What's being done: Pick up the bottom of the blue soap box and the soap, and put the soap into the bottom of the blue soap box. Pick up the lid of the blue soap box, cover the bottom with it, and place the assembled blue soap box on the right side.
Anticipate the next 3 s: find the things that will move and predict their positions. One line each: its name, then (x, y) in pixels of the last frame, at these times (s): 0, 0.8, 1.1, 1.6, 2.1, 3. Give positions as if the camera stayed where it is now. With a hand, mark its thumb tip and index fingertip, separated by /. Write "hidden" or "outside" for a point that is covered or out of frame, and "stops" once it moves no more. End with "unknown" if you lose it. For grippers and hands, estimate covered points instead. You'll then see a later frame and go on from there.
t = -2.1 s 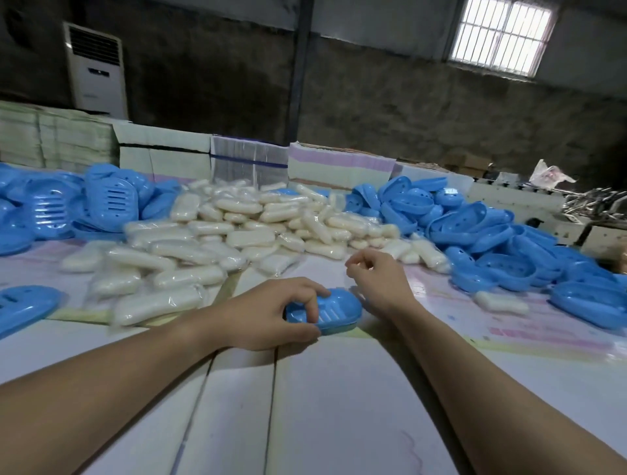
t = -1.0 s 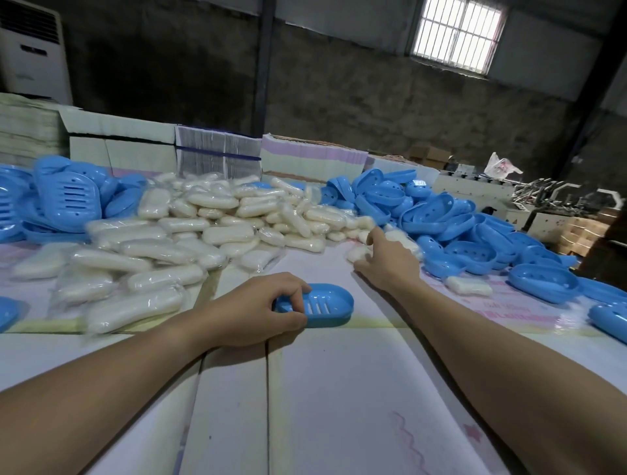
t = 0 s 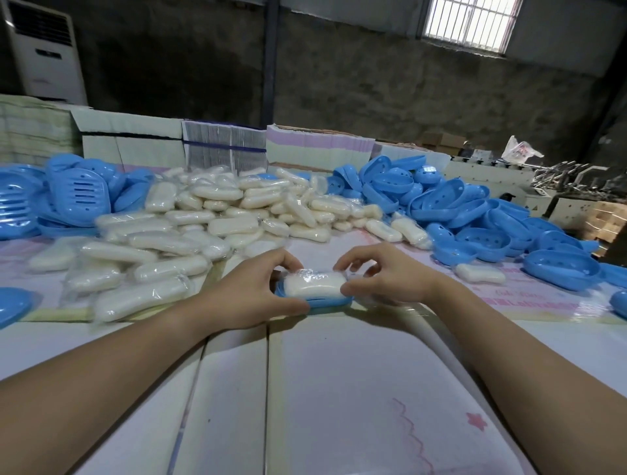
wrapped white soap bar: (315, 285) (315, 286) (315, 284) (318, 285) (316, 286) (302, 293)
blue soap box lid with heart holes: (454, 255) (454, 255) (436, 248) (406, 236) (329, 250) (319, 280)
left hand: (307, 308)/(301, 275) (308, 305)/(310, 263) (305, 303)/(308, 268) (307, 306)/(311, 272) (308, 308)/(300, 241) (305, 303)/(303, 257)
right hand: (343, 286)/(331, 271) (344, 273)/(333, 259) (422, 258)/(426, 236) (404, 238)/(394, 235) (358, 235)/(345, 222) (319, 285)/(308, 267)

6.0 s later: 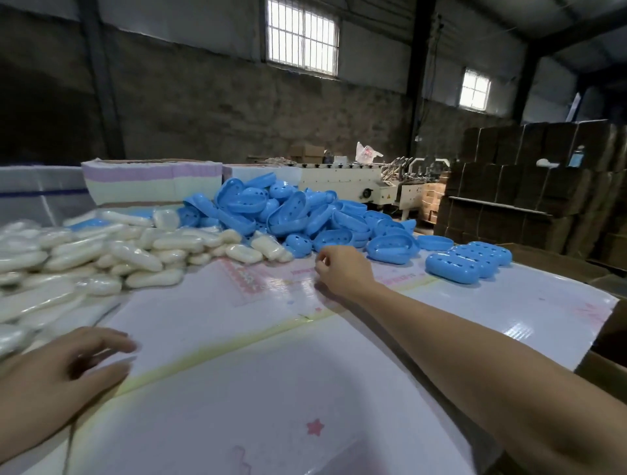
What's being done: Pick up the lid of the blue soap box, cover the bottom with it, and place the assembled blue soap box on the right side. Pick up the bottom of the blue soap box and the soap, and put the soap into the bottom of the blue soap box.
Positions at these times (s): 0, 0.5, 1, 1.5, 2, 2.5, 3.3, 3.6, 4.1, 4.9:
blue slotted soap box bottom: hidden hidden hidden hidden hidden outside (137, 362) (151, 353) (137, 353) (129, 361)
wrapped white soap bar: (243, 254) (243, 254) (243, 254) (243, 254) (243, 254) (243, 254) (243, 254) (243, 254) (227, 258) (158, 338)
left hand: (114, 382)/(118, 351) (94, 348)/(107, 353) (49, 307)/(49, 318) outside outside outside (148, 366)/(142, 371) (161, 363)/(149, 373) (158, 358)/(146, 331) (149, 363)/(138, 335)
right hand: (320, 262)/(318, 268) (111, 309)/(104, 330) (73, 319)/(54, 325) outside outside (23, 338)/(4, 335) (236, 264)/(242, 244) (259, 262)/(265, 251) (232, 259)/(240, 251) (195, 324)/(187, 319)

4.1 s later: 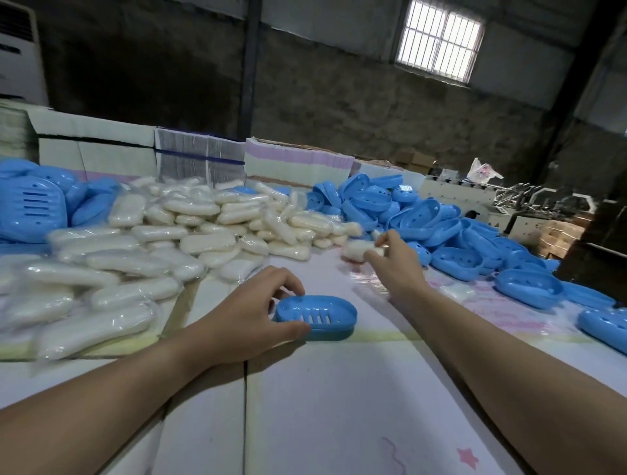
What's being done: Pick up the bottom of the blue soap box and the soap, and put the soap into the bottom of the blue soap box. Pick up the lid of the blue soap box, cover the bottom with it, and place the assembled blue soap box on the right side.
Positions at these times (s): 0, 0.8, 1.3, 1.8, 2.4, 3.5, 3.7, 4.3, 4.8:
blue slotted soap box bottom: (315, 317) (314, 322) (312, 321) (321, 319) (328, 318) (336, 318) (331, 319) (319, 327) (308, 323)
wrapped white soap bar: (362, 251) (310, 308) (307, 307) (315, 309) (319, 309) (324, 309) (321, 310) (300, 311) hidden
blue soap box lid with heart holes: (457, 262) (457, 262) (457, 262) (457, 262) (457, 262) (458, 250) (395, 249) (329, 302) (309, 305)
left hand: (308, 325)/(304, 298) (303, 327)/(292, 298) (302, 325)/(293, 297) (302, 328)/(301, 298) (297, 330)/(300, 305) (312, 336)/(302, 300) (302, 330)/(304, 310) (310, 329)/(297, 277) (310, 328)/(300, 277)
right hand: (366, 252)/(375, 247) (336, 304)/(330, 297) (332, 307)/(323, 299) (395, 245)/(390, 237) (467, 277)/(476, 280) (463, 227)/(459, 220) (388, 230)/(382, 229) (317, 305)/(290, 272) (297, 321)/(286, 284)

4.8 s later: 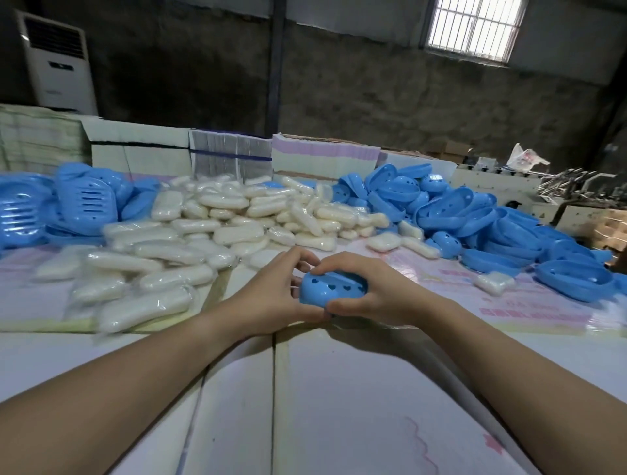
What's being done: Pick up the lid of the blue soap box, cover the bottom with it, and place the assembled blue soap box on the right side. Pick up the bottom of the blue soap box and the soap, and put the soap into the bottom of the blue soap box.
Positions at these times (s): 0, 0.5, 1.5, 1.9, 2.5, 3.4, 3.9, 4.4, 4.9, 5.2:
blue slotted soap box bottom: (331, 304) (331, 305) (606, 318) outside stops
blue soap box lid with heart holes: (332, 288) (332, 291) (606, 306) outside stops
blue slotted soap box bottom: hidden hidden hidden hidden hidden outside outside outside (324, 280) (308, 300)
left hand: (335, 313)/(325, 264) (327, 314)/(327, 273) (318, 314)/(318, 296) unknown
right hand: (322, 305)/(311, 270) (323, 308)/(309, 270) (573, 315)/(589, 300) outside (511, 269)/(510, 261) (282, 254)/(272, 265) (177, 315)/(170, 281) (182, 311)/(175, 285) (321, 239)/(310, 241) (326, 248)/(321, 257)

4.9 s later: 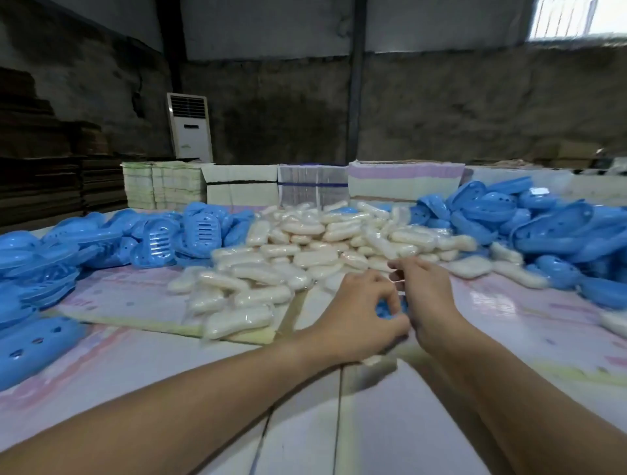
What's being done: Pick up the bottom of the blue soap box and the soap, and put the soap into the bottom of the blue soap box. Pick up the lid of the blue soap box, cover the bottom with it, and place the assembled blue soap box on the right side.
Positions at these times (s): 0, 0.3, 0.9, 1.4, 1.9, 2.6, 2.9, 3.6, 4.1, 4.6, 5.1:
blue slotted soap box bottom: (390, 308) (374, 326) (386, 329) (381, 326) (372, 326) (378, 326) (379, 324) (385, 327) (399, 323) (400, 327) (389, 329)
wrapped white soap bar: (469, 266) (469, 266) (469, 266) (444, 283) (390, 315) (388, 315) (386, 314) (391, 318) stops
blue soap box lid with heart holes: (605, 293) (605, 293) (605, 293) (605, 293) (605, 293) (605, 293) (605, 293) (605, 293) (606, 283) (483, 256) (402, 284)
left hand: (409, 320)/(400, 321) (377, 338)/(384, 302) (393, 337)/(393, 322) (389, 332)/(391, 301) (388, 334)/(379, 295) (374, 314)/(368, 302) (366, 310)/(368, 302) (380, 324)/(379, 301) (384, 323)/(384, 307) (382, 326)/(383, 310) (385, 326)/(366, 274)
right hand: (394, 265)/(382, 266) (400, 273)/(395, 282) (443, 272)/(462, 256) (434, 281)/(457, 253) (396, 331)/(375, 301) (422, 317)/(417, 307) (416, 314)/(408, 301) (426, 286)/(422, 285) (572, 302)/(585, 293) (480, 272)/(486, 283) (432, 283)/(417, 257)

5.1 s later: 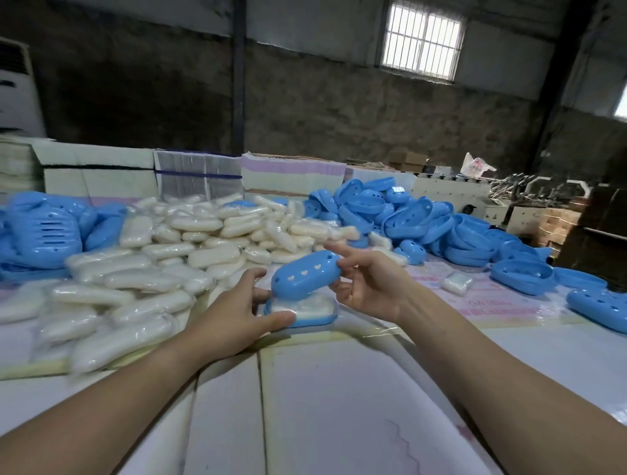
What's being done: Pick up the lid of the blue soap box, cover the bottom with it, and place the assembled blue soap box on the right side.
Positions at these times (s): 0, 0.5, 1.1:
blue soap box lid with heart holes: (307, 274) (300, 300) (294, 306)
left hand: (293, 316)/(271, 268) (293, 325)/(286, 290) (293, 322)/(286, 272)
right hand: (332, 271)/(318, 248) (305, 310)/(295, 277) (318, 310)/(312, 284)

